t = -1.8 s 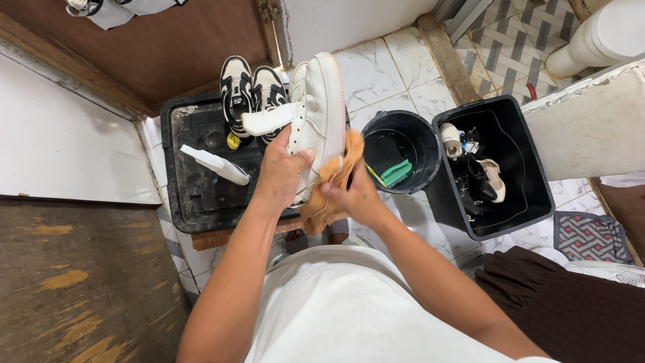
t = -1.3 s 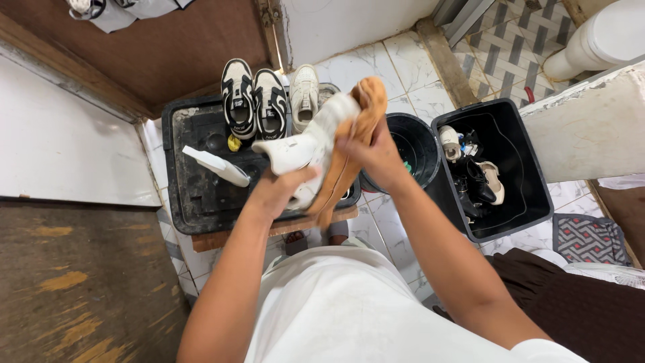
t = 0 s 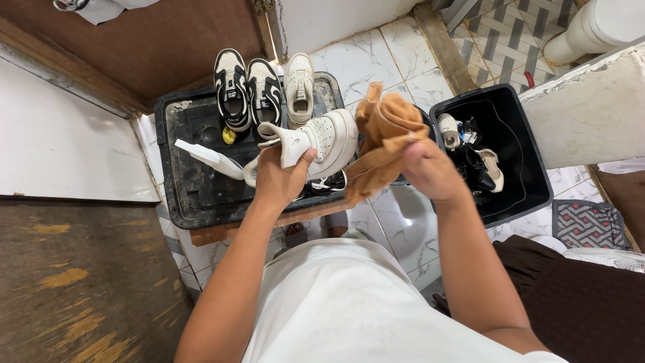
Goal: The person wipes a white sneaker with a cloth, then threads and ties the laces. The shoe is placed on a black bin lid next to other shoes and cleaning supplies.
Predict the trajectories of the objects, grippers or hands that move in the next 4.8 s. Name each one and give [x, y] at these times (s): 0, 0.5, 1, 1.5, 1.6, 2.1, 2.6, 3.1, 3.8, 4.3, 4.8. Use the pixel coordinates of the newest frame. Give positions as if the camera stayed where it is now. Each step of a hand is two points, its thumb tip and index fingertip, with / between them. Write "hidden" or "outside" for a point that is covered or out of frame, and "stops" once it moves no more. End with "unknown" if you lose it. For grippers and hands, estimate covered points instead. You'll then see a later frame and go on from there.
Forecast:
white sneaker: [307, 147] [313, 150] [314, 150] [297, 142] [299, 144] [304, 146] [278, 155] [279, 160] [301, 159] [284, 147] [280, 126]
orange cloth: [385, 136] [379, 139] [369, 128] [410, 127] [422, 124] [379, 148] [353, 134] [337, 131] [357, 147] [340, 160] [314, 142]
left hand: [315, 150]/[309, 144] [319, 152]/[314, 148] [326, 158]/[322, 153] [309, 155]/[303, 150] [304, 151]/[299, 145] [306, 153]/[302, 146] [317, 165]/[310, 161] [323, 174]/[314, 172] [289, 139]/[295, 134] [278, 141]/[279, 141] [293, 143]/[301, 133]
right hand: [416, 148]/[383, 134] [397, 140]/[373, 121] [364, 148]/[358, 138] [480, 103]/[423, 91] [517, 97]/[444, 80] [371, 158]/[368, 144] [335, 151]/[332, 138] [334, 167]/[328, 155] [348, 156]/[342, 150] [331, 168]/[329, 164] [304, 164]/[296, 145]

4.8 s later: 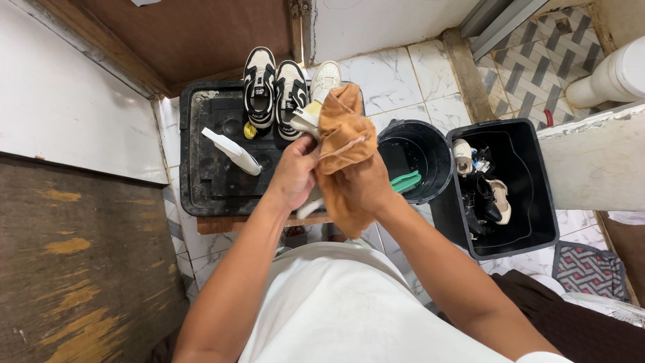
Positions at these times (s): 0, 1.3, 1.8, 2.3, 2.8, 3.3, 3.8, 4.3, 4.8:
white sneaker: [312, 126] [317, 124] [318, 133] [308, 160] [316, 143] [327, 129] [322, 124] [333, 123] [334, 128]
orange cloth: [345, 146] [371, 161] [358, 155] [369, 149] [366, 162] [358, 158] [353, 161] [364, 133] [375, 152]
left hand: [322, 144]/[332, 135] [304, 146]/[306, 121] [316, 139]/[325, 123] [347, 187]/[348, 174] [344, 193]/[351, 173] [334, 206]/[344, 193] [336, 200]/[335, 196] [332, 189]/[334, 191] [327, 176]/[309, 145]
right hand: [331, 166]/[327, 147] [356, 173]/[357, 183] [342, 173]/[341, 177] [359, 171]/[356, 158] [355, 187]/[353, 175] [354, 171]/[361, 170] [350, 185]/[359, 187] [352, 165]/[358, 155] [358, 168]/[363, 162]

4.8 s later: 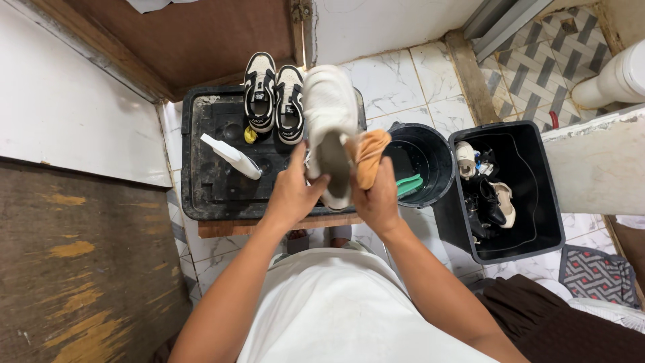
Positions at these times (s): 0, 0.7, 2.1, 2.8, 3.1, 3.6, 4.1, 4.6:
white sneaker: [330, 131] [320, 152] [299, 166] [295, 172] [293, 184] [299, 176] [297, 172] [295, 163]
orange cloth: [370, 154] [377, 119] [362, 149] [347, 171] [365, 167] [360, 157] [357, 97] [352, 123]
left hand: [323, 179]/[306, 148] [302, 178]/[312, 145] [281, 187]/[300, 169] [287, 190]/[293, 183] [279, 204]/[277, 182] [288, 200]/[284, 179] [293, 195]/[280, 183] [316, 174]/[311, 161]
right hand: [354, 170]/[358, 164] [373, 129]/[362, 142] [373, 161]/[366, 149] [365, 171]/[358, 165] [375, 165]/[370, 163] [368, 140]/[365, 139] [357, 98]/[356, 98] [339, 146]/[341, 134]

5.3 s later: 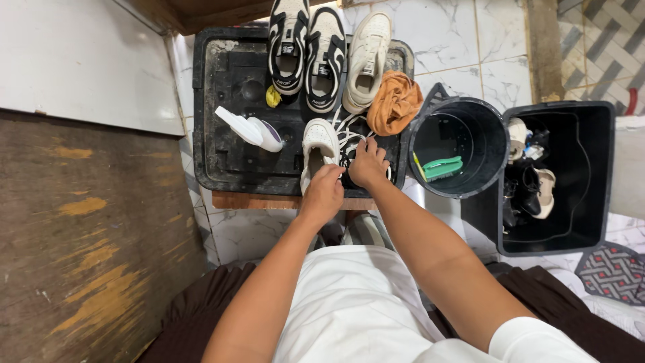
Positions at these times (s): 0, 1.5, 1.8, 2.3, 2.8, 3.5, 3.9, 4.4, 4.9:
white sneaker: [319, 153] [331, 225] stops
white shoelace: [350, 136] [436, 156] [390, 176] [383, 174] [434, 154] [415, 218] [336, 172] [373, 192] [387, 84]
left hand: [337, 183]/[342, 170] [380, 145]/[384, 153] [302, 144]/[311, 150] [292, 171]/[301, 173] [322, 168]/[325, 164] [422, 228]/[424, 197] [230, 160]/[279, 179] [293, 179]/[303, 182] [357, 114]/[375, 53]
right hand: [354, 164]/[362, 142] [482, 219]/[486, 187] [456, 207]/[454, 199] [470, 165]/[458, 168] [597, 213]/[556, 174] [421, 175]/[436, 192] [421, 180]/[430, 184] [452, 189]/[458, 201] [529, 98]/[501, 87]

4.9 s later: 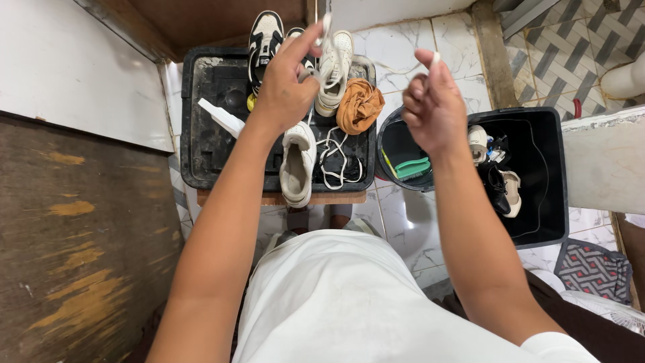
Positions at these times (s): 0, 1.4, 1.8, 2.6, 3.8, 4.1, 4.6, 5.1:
white sneaker: [297, 165] [311, 159] [318, 160] [320, 157] [319, 157] [319, 156] [323, 153] [329, 173]
white shoelace: [328, 55] [332, 117] [339, 126] [337, 125] [336, 119] [333, 122] [332, 122] [339, 133]
left hand: [308, 83]/[318, 33] [303, 172]/[300, 172] [318, 175]/[309, 177] [321, 155]/[323, 152] [325, 158]/[323, 155] [326, 157]/[324, 156] [323, 158]/[323, 161] [333, 168]/[327, 169]
right hand: [436, 65]/[417, 60] [322, 169]/[319, 167] [335, 173]/[333, 177] [337, 153]/[335, 151] [332, 152]/[331, 150] [330, 151]/[335, 152] [325, 186]/[330, 156] [348, 174]/[349, 174]

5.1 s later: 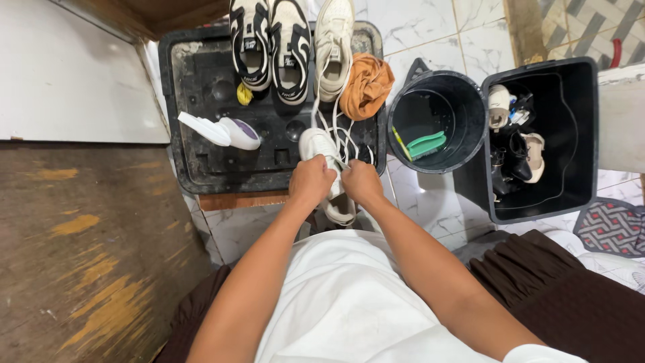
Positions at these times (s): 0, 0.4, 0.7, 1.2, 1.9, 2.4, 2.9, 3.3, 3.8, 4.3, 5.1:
white sneaker: [326, 173] [351, 165] stops
white shoelace: [333, 126] [347, 157] [353, 165] [358, 162] [386, 160] [358, 132] [345, 129] [348, 116] [342, 104] [338, 112] [336, 125]
left hand: [330, 171]/[323, 171] [333, 182]/[334, 186] [359, 180]/[358, 184] [367, 175]/[373, 149] [348, 153]/[355, 136] [348, 104]/[336, 67] [358, 152]/[353, 137] [352, 135]/[349, 138] [339, 137]/[341, 138] [350, 130]/[357, 129] [335, 126]/[335, 127]
right hand: [347, 171]/[349, 169] [366, 168]/[371, 161] [361, 180]/[358, 160] [369, 172]/[361, 172] [430, 160]/[416, 165] [355, 163]/[348, 164] [354, 109]/[356, 137] [344, 105]/[352, 125] [361, 92]/[364, 102] [356, 106]/[355, 109] [339, 137]/[340, 125]

